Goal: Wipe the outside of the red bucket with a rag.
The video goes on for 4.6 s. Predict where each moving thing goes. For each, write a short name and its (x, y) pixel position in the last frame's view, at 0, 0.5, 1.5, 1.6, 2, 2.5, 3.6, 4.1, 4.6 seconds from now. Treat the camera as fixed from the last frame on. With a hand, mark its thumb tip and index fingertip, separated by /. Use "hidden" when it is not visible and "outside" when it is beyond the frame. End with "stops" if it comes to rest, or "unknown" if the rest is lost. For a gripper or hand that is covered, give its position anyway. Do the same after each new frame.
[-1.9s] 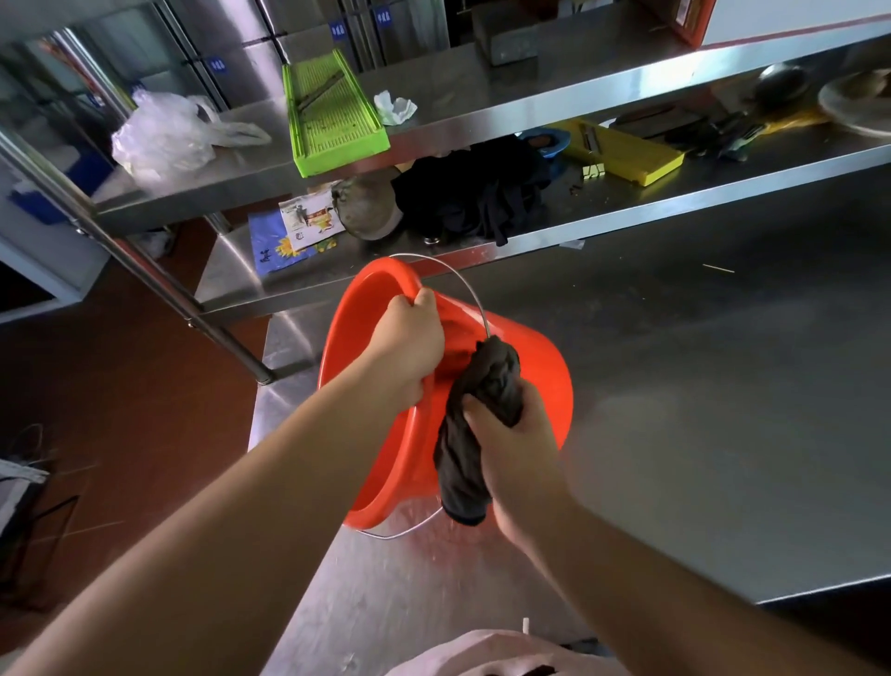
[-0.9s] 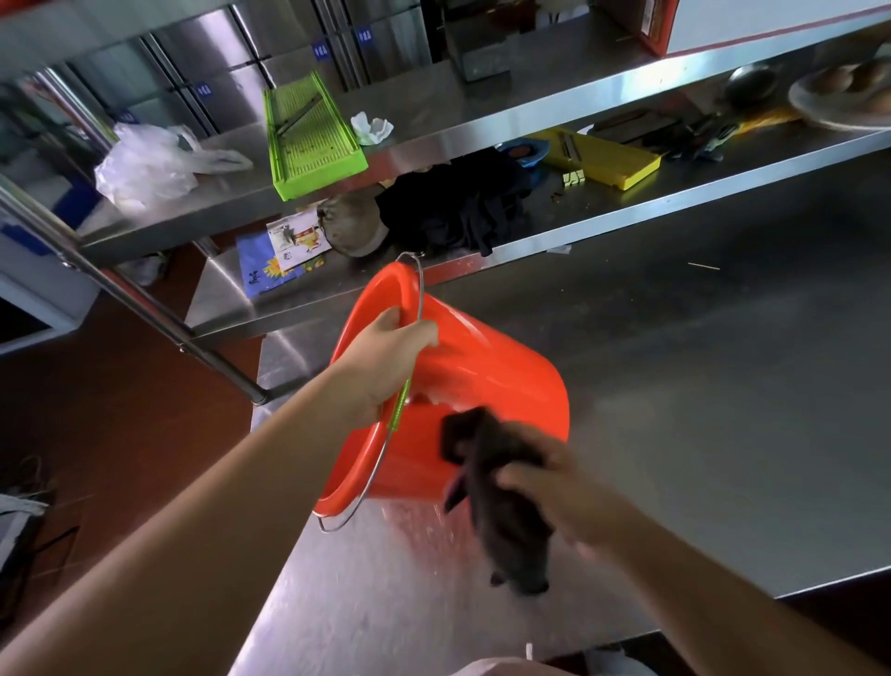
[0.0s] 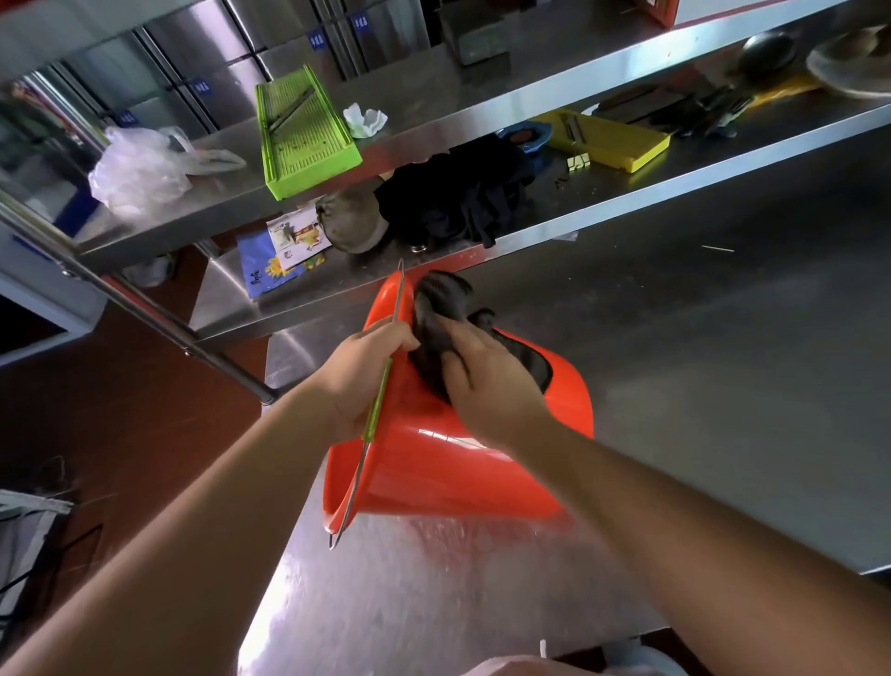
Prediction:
red plastic bucket with wire handle: (457, 421) (446, 437) (431, 453) (432, 452) (449, 440) (441, 432) (430, 432) (431, 431) (442, 422)
dark gray rag: (466, 334) (578, 427) (555, 403) (570, 435) (583, 444) (564, 413) (572, 447) (573, 449) (475, 390)
left hand: (420, 345)/(427, 350) (423, 327)/(428, 343) (407, 304)/(403, 323) (425, 297)/(415, 323) (433, 306)/(440, 336) (400, 321)/(422, 354) (375, 303)/(381, 333) (395, 326)/(402, 318) (408, 306)/(411, 309)
right hand: (452, 353)/(438, 321) (582, 391)/(577, 383) (550, 412)/(551, 394) (570, 415)/(570, 407) (587, 405)/(585, 411) (570, 395)/(558, 376) (573, 449)/(570, 422) (585, 419)/(581, 408) (424, 417)/(437, 373)

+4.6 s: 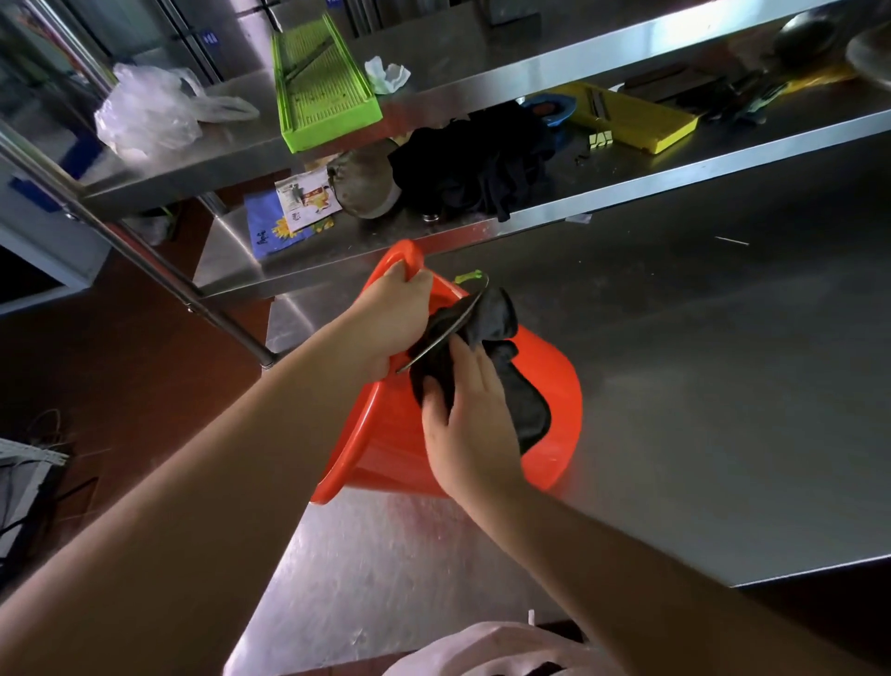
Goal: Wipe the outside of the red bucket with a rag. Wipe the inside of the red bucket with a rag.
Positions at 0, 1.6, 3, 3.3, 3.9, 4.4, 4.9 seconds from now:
red plastic bucket with wire handle: (448, 390) (412, 412) (398, 452) (401, 450) (418, 447) (423, 443) (412, 444)
dark gray rag: (484, 360) (583, 475) (390, 279) (428, 314) (472, 343) (481, 339) (461, 339)
left hand: (422, 270)/(424, 275) (517, 430)/(502, 364) (286, 385)/(277, 360) (270, 392)/(279, 379) (281, 374)/(289, 362) (297, 376)/(290, 371) (333, 368)/(324, 318)
right hand: (432, 383)/(447, 340) (592, 434)/(584, 459) (367, 299)/(402, 272) (403, 341)/(411, 280) (449, 347)/(466, 300) (468, 338)/(476, 305) (453, 338)/(458, 301)

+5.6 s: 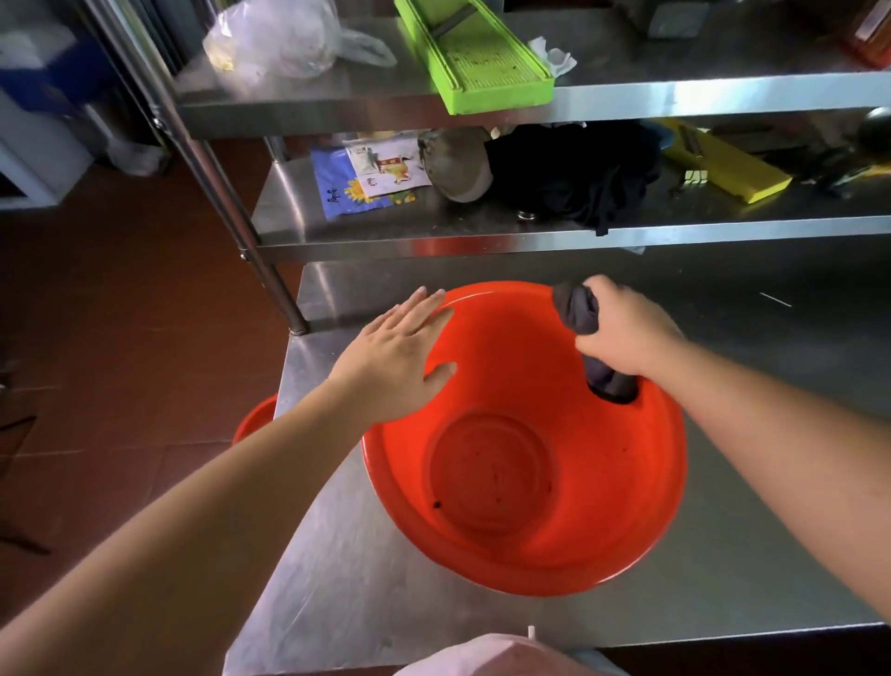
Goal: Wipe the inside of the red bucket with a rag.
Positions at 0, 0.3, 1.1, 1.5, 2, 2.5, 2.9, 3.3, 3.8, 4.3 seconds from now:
red plastic bucket with wire handle: (523, 438) (519, 432) (516, 424) (512, 422) (525, 414) (538, 420) (538, 417) (544, 422) stops
dark gray rag: (592, 343) (575, 333) (590, 341) (595, 349) (634, 374) (621, 347) (665, 425) (617, 343) (663, 421) (625, 357)
left hand: (453, 362)/(445, 302) (456, 361)/(436, 303) (460, 362)/(449, 299) (457, 355)/(433, 297) (459, 367)/(427, 311) (464, 346)/(442, 290) (465, 346)/(442, 293) (475, 366)/(451, 302) (467, 365)/(451, 309) (483, 364)/(464, 302)
right hand: (583, 343)/(590, 304) (566, 336)/(573, 291) (580, 342)/(593, 301) (582, 354)/(609, 303) (623, 374)/(658, 345) (612, 348)/(641, 310) (651, 434)/(705, 412) (612, 351)/(632, 305) (652, 436)/(709, 383) (623, 369)/(641, 309)

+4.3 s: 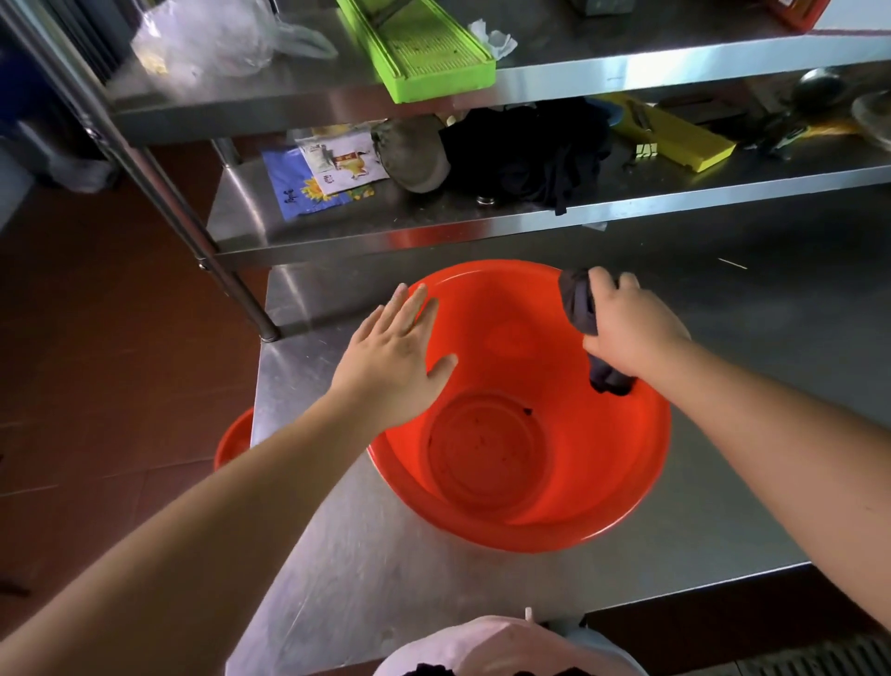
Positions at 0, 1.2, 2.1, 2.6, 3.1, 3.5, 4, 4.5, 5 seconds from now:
red plastic bucket with wire handle: (517, 406) (518, 403) (526, 397) (525, 391) (524, 385) (527, 389) (532, 386) (528, 393) (536, 387)
dark gray rag: (592, 330) (628, 353) (504, 517) (504, 511) (504, 506) (558, 511) (514, 509) (594, 509) (533, 514)
left hand: (453, 350)/(430, 291) (430, 351)/(404, 302) (402, 385)/(367, 358) unknown
right hand: (591, 342)/(602, 283) (608, 352)/(647, 288) (458, 479)/(491, 522) unknown

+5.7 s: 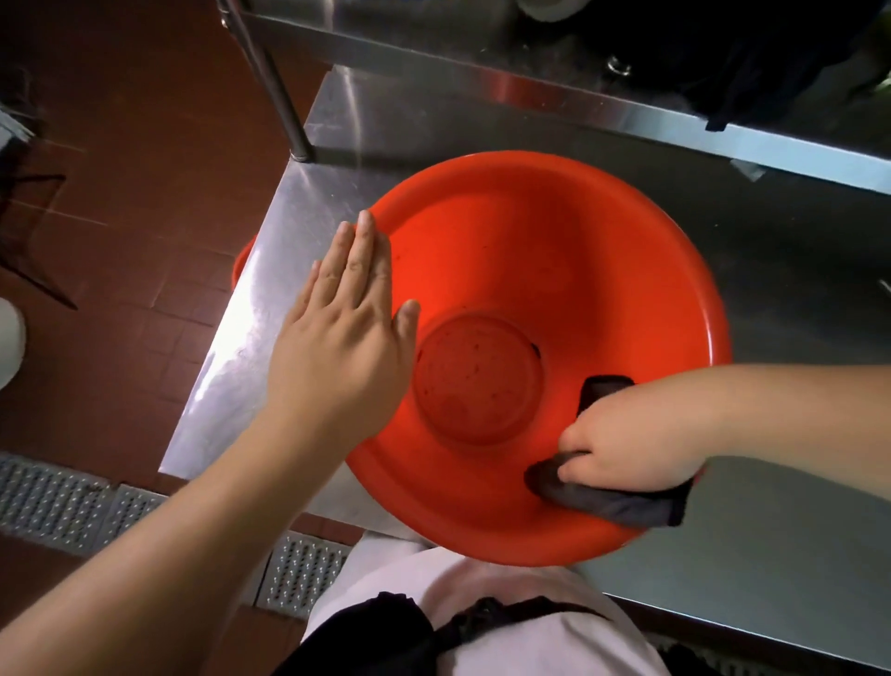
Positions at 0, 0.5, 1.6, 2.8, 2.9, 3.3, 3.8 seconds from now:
red plastic bucket with wire handle: (526, 357) (541, 354) (545, 353) (520, 362) (509, 358) (512, 365) (527, 377)
dark gray rag: (613, 488) (512, 462) (552, 416) (585, 386) (578, 415) (501, 496) (547, 441)
left hand: (404, 295)/(369, 228) (407, 299)/(372, 229) (407, 306)/(373, 231) (455, 398)/(428, 317) (427, 363)/(405, 285) (428, 284)/(428, 206) (455, 389)/(403, 301)
right hand: (559, 469)/(579, 470) (510, 456)/(518, 456) (532, 439)/(534, 434) (562, 358)/(576, 387) (555, 375)/(567, 401) (476, 435)/(488, 466) (538, 399)/(528, 417)

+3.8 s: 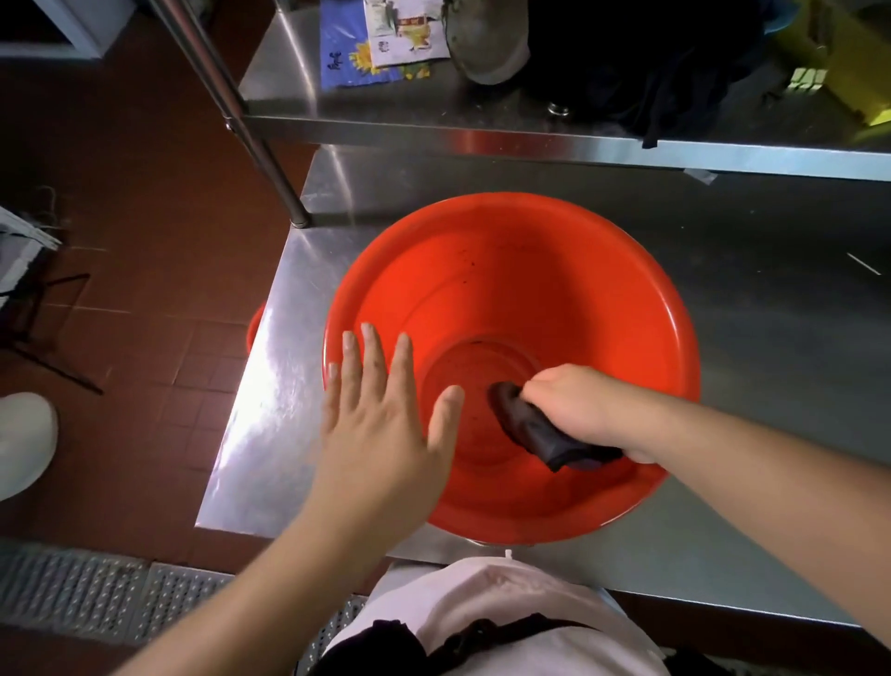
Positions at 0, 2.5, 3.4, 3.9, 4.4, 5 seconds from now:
red plastic bucket with wire handle: (511, 368) (538, 360) (542, 357) (533, 373) (541, 367) (542, 369)
dark gray rag: (546, 432) (498, 489) (532, 475) (619, 481) (595, 434) (586, 430)
left hand: (449, 384)/(398, 321) (431, 324)/(387, 276) (435, 329)/(392, 272) (441, 333)/(395, 276) (444, 332)/(399, 274) (448, 328)/(411, 275)
right hand: (531, 394)/(527, 414) (476, 472)/(483, 478) (538, 472)/(546, 476) (581, 489)/(603, 484) (612, 451)/(600, 444) (564, 430)/(597, 437)

